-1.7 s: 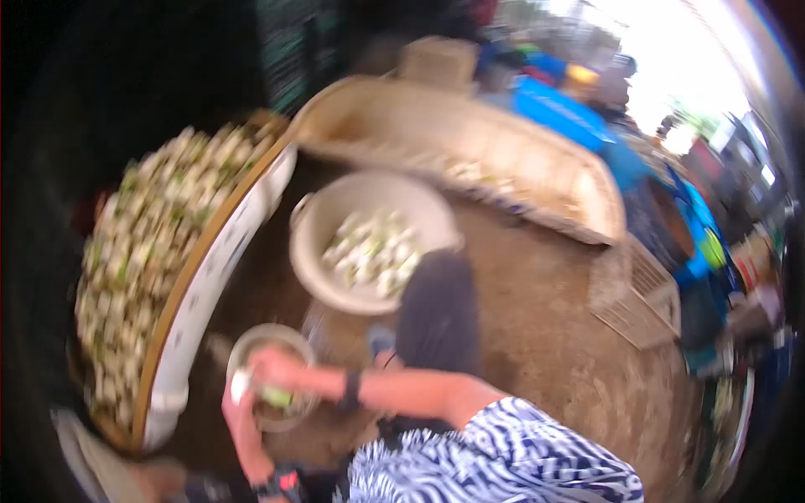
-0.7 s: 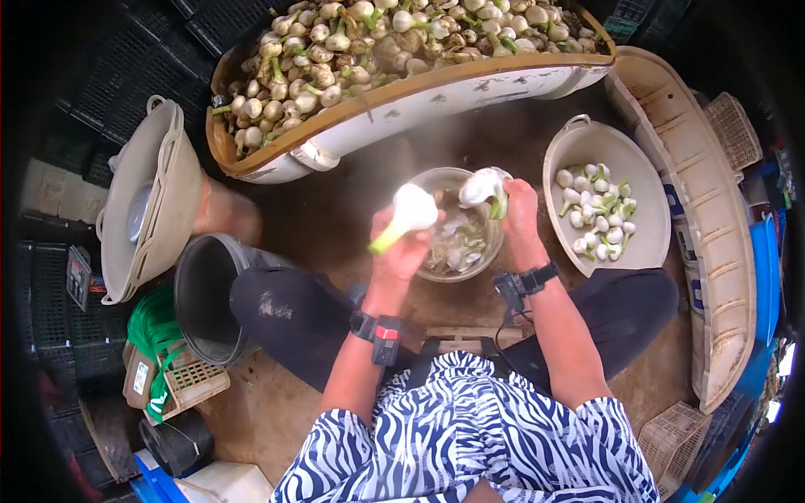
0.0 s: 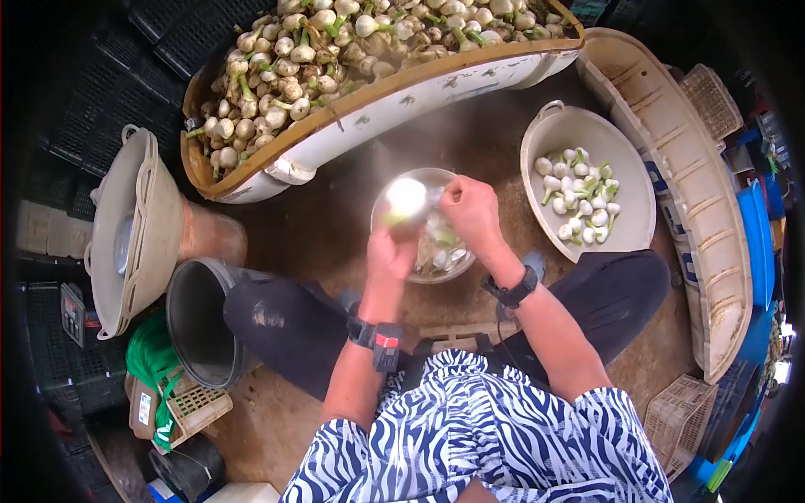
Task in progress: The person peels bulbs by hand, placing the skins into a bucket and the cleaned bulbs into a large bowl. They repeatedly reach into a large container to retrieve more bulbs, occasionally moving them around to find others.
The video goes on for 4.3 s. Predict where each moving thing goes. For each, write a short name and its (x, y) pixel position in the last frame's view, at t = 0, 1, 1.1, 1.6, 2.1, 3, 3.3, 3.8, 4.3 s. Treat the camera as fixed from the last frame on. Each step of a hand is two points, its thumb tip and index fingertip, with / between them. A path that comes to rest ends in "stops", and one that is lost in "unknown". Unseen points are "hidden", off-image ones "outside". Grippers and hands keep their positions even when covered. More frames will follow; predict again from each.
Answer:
white bulb with green stem: (405, 200) (470, 179) (459, 187) (550, 160) hidden hidden hidden hidden hidden
white bulb with green stem: hidden hidden hidden hidden hidden (427, 205) (417, 206) (403, 205) (357, 205)
left hand: (383, 200)/(401, 187) (458, 218)/(435, 197) (460, 210)/(438, 201) (426, 202)/(426, 190) (406, 205)/(408, 192) (417, 203)/(409, 183) (413, 209)/(404, 194) (406, 215)/(389, 197) (352, 212)/(356, 189)
right hand: (441, 196)/(447, 198) (503, 166)/(499, 175) (492, 174)/(489, 184) (575, 156)/(573, 160) (426, 39)/(431, 38) (456, 190)/(451, 203) (443, 213)/(439, 206) (426, 222)/(430, 220) (451, 201)/(454, 201)

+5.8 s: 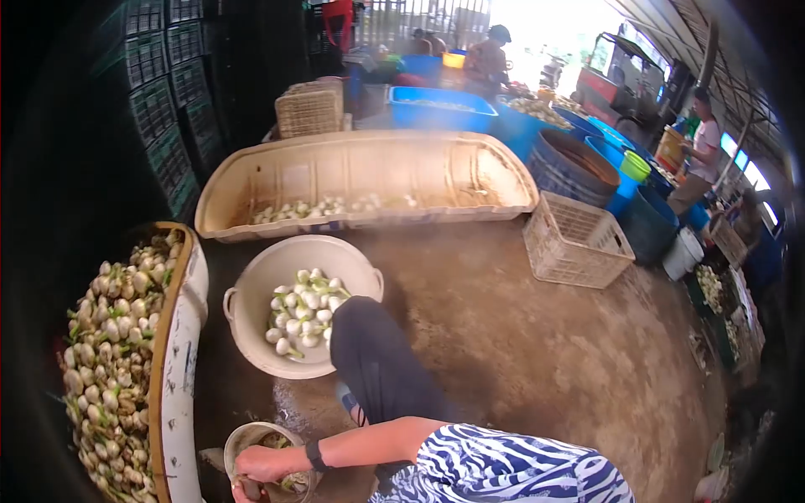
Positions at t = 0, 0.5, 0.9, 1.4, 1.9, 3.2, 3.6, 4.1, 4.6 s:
white bulb with green stem: (249, 485) (246, 479) (253, 479) (234, 501) (223, 385) hidden hidden hidden hidden
white bulb with green stem: hidden hidden hidden hidden hidden (137, 363) (207, 476) (224, 483) outside
left hand: (250, 489)/(241, 479) (239, 481)/(239, 470) (254, 484)/(240, 470) outside/(222, 490) (229, 475)/(232, 469) (222, 482)/(213, 473) (210, 480)/(202, 473) (230, 484)/(219, 485) outside/(222, 501)
right hand: (250, 478)/(252, 474) (254, 472)/(252, 467) (255, 467)/(252, 466) (257, 451)/(242, 439) (230, 381)/(227, 376) (130, 369)/(134, 360) (202, 463)/(206, 463) (223, 469)/(226, 470) (225, 456)/(220, 455)

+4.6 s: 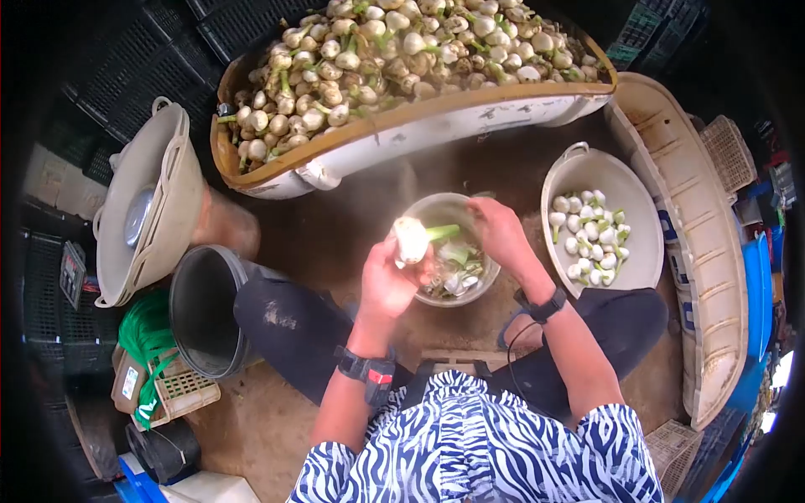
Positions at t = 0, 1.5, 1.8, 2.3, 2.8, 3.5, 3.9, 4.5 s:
white bulb with green stem: (411, 238) (447, 244) (431, 244) (566, 199) hidden hidden hidden hidden
small white bulb with green stem: hidden hidden hidden hidden hidden (403, 141) (453, 230) (467, 246)
left hand: (390, 236)/(416, 227) (460, 263)/(454, 233) (433, 268)/(432, 229) (470, 245)/(448, 203) (430, 229)/(425, 213) (413, 195)/(390, 169) (467, 237)/(460, 218) (471, 262)/(466, 242)
right hand: (476, 216)/(471, 208) (479, 225)/(479, 222) (474, 229)/(478, 209) (570, 199)/(571, 192) (310, 103)/(304, 99) (387, 119)/(401, 135) (478, 229)/(473, 226) (492, 246)/(495, 247)

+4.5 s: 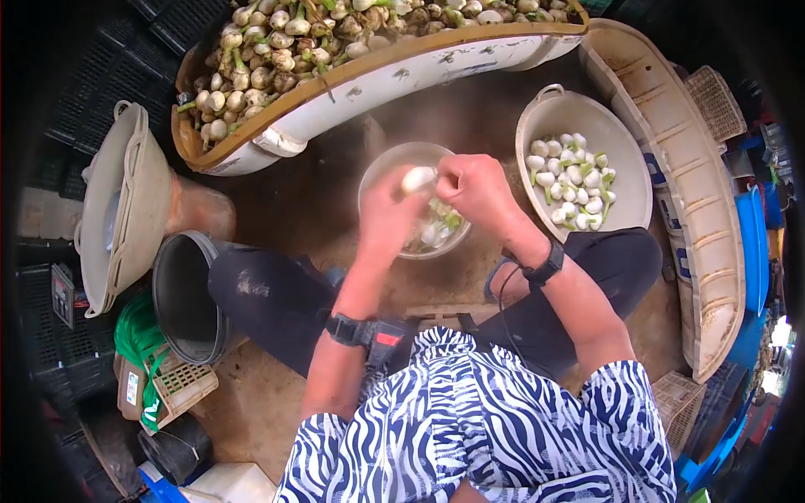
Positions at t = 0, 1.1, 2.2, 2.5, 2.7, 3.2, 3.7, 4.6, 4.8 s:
small white bulb with green stem: (419, 180) (495, 215) (456, 177) (423, 172) hidden hidden hidden hidden hidden
left hand: (424, 195)/(419, 177) (502, 269)/(531, 206) (470, 189)/(465, 165) (437, 186)/(428, 152) (465, 166)/(441, 119) (406, 134)/(405, 125) (351, 127)/(352, 120) (427, 153)/(418, 135) (446, 162)/(432, 139)
right hand: (446, 177)/(450, 179) (483, 208)/(480, 197) (467, 157)/(466, 160) (485, 143)/(490, 131) (455, 143)/(446, 134) (382, 25)/(383, 25) (295, 77)/(295, 72) (455, 135)/(451, 130) (456, 158)/(459, 158)

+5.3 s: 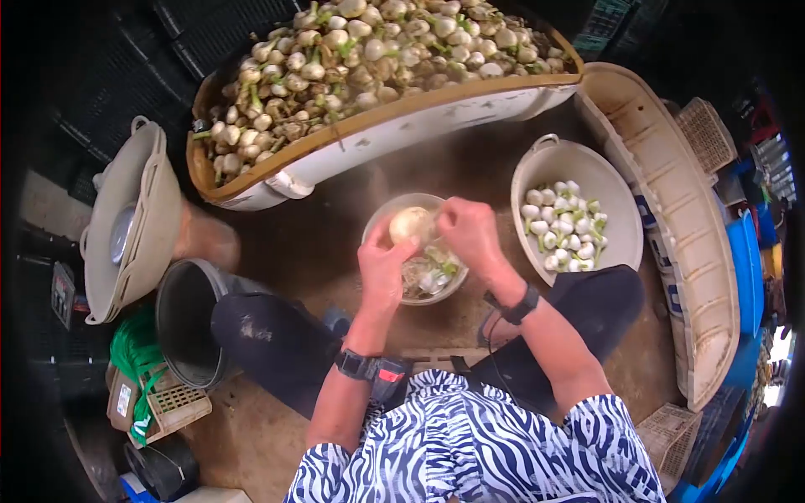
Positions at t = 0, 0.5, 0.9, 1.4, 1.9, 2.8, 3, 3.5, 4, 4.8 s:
large white bulb with green stem: (411, 226) (384, 251) (401, 258) (407, 249) (390, 250) (408, 245) (431, 259) (415, 239) (416, 249) (414, 235)
left hand: (416, 238)/(402, 212) (370, 243)/(386, 233) (401, 265)/(411, 232) (418, 261)/(410, 230) (393, 273)/(396, 223) (418, 262)/(417, 237) (432, 279)/(437, 239) (424, 260)/(416, 222) (423, 272)/(419, 231) (412, 233)/(416, 212)
right hand: (448, 210)/(446, 210) (410, 244)/(400, 233) (428, 240)/(418, 233) (432, 228)/(431, 222) (452, 214)/(453, 210) (435, 250)/(430, 247) (451, 222)/(455, 219) (455, 252)/(458, 249) (443, 239)/(446, 237) (471, 203)/(459, 207)

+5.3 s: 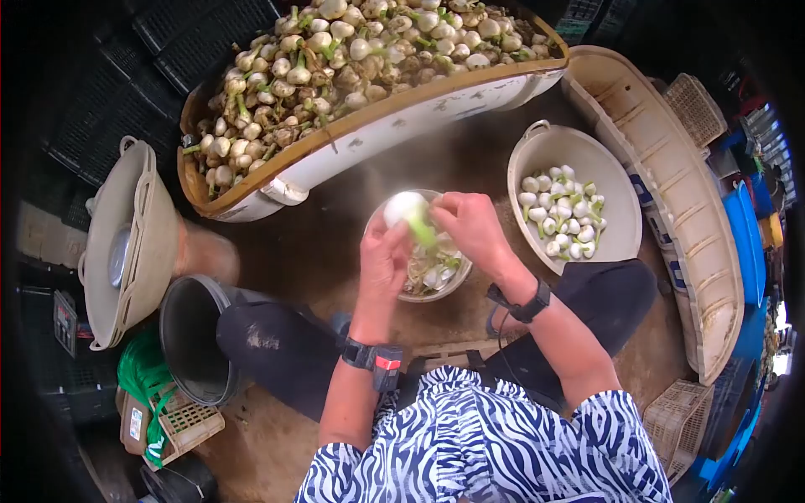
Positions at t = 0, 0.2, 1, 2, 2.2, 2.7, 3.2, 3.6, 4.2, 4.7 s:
large white bulb with green stem: (407, 213) (404, 212) (495, 197) hidden hidden hidden hidden hidden hidden hidden
white bulb with green stem: hidden hidden hidden hidden hidden (401, 197) (432, 213) (400, 238) (407, 237) (422, 233)
left hand: (406, 222)/(404, 200) (398, 222)/(396, 200) (423, 226)/(419, 208) (369, 209)/(368, 201) (352, 202)/(351, 193) (394, 208)/(386, 192) (438, 223)/(423, 201) (386, 241)/(389, 215) (403, 238)/(415, 223) (418, 235)/(420, 223)
right hand: (436, 213)/(438, 211) (435, 210)/(442, 217) (531, 186)/(524, 185) (278, 147)/(280, 146) (281, 132)/(270, 119) (420, 202)/(413, 179) (459, 229)/(462, 229) (462, 214)/(468, 218) (427, 235)/(431, 233) (444, 226)/(440, 219)

